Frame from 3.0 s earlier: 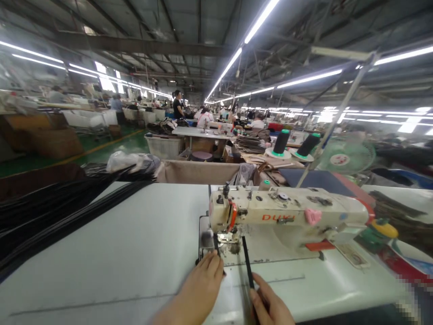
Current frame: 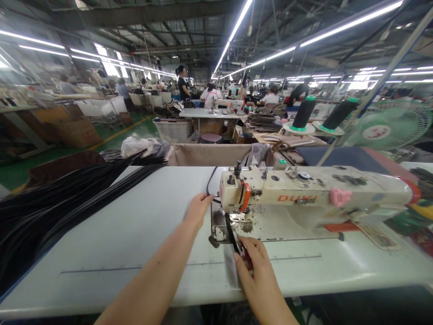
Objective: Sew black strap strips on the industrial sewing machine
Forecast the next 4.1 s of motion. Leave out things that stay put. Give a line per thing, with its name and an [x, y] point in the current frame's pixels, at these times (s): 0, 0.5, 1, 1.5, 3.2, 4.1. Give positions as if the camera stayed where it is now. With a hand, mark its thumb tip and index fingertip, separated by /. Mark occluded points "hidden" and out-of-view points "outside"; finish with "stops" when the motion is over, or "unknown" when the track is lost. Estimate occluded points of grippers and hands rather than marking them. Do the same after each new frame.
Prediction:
black strap strip: [210, 181] [187, 194] [176, 201] [173, 208] [9, 266] hidden
black strap strip: [232, 237] [228, 227] [226, 223] [225, 217] [225, 210] [228, 226]
small thread snips: [244, 253] [214, 239] [201, 233] hidden hidden hidden
left hand: [214, 194]/[213, 200] [196, 217]/[194, 218] [184, 238]/[183, 237] [165, 244]/[169, 245] outside [227, 243]/[231, 230]
right hand: [239, 251]/[236, 238] [215, 233]/[209, 243] [201, 225]/[198, 240] [234, 247]/[229, 229] [234, 247]/[231, 231] [235, 256]/[233, 237]

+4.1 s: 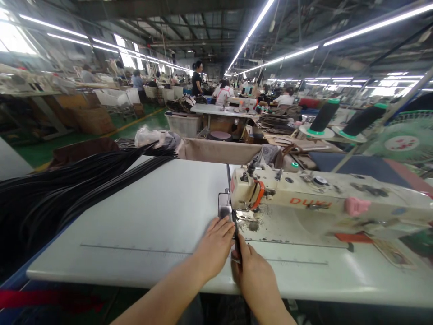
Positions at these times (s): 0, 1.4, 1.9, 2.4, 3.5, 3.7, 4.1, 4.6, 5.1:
black strap strip: [235, 223] [232, 215] [232, 206] [230, 176] [232, 170] [232, 170] [219, 181] [215, 184] [214, 194]
left hand: [233, 239]/[237, 227] [238, 245]/[237, 226] [237, 245]/[237, 226] [234, 234]/[236, 220] [228, 207]/[235, 205] [234, 203]/[239, 201] [228, 210]/[230, 210] [225, 214]/[228, 215] [234, 231]/[233, 227]
right hand: [239, 253]/[238, 234] [245, 246]/[246, 236] [248, 247]/[246, 238] [250, 249]/[246, 240] [251, 254]/[246, 241] stops

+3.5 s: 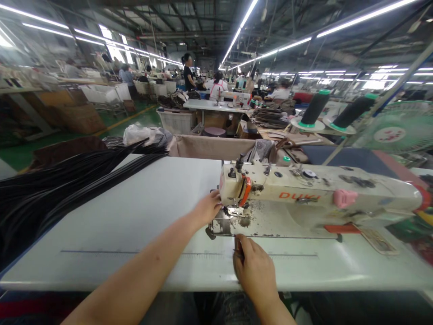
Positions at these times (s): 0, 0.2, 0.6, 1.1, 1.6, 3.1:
black strap strip: [223, 166] [223, 165] [210, 178] [206, 180] [205, 191] [194, 223]
left hand: [220, 203]/[227, 201] [226, 200]/[231, 196] [220, 207]/[222, 207] [217, 211]/[220, 211] [226, 227]/[225, 223] [224, 243]/[226, 233]

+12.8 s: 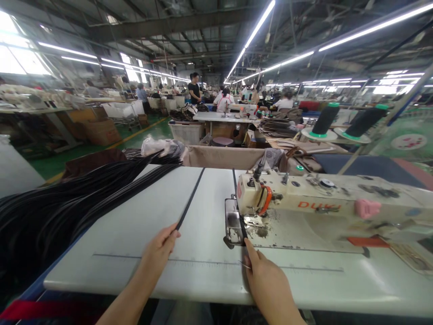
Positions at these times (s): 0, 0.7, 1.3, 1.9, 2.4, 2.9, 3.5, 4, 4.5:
black strap strip: [190, 200] [86, 215] hidden hidden hidden hidden hidden hidden hidden
black strap strip: [242, 224] [241, 215] [240, 213] [241, 220] [243, 230] [245, 238] [241, 223] [240, 216] [235, 186]
left hand: [178, 230]/[178, 226] [16, 256]/[20, 254] unknown
right hand: [252, 260]/[246, 239] [249, 252]/[245, 238] [249, 253]/[244, 236] [250, 255]/[245, 238] [251, 260]/[246, 240] [259, 252]/[259, 242] [261, 257]/[259, 243] [263, 258]/[257, 245] [265, 259]/[258, 246]

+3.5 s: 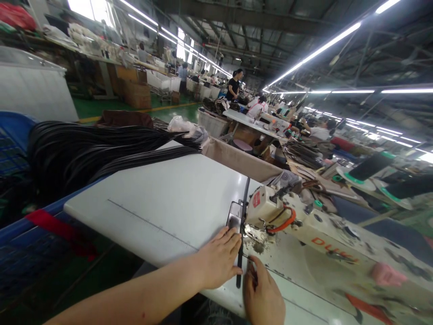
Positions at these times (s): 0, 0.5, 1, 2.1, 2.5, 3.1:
black strap strip: [242, 230] [243, 224] [249, 194] [252, 184] [234, 187] [231, 187]
left hand: [245, 271]/[242, 239] [244, 271]/[243, 241] [243, 261]/[242, 236] [237, 221]/[244, 220] [240, 222]/[244, 218] [235, 222]/[239, 221]
right hand: [250, 270]/[251, 257] [252, 273]/[251, 258] [254, 275]/[251, 260] stops

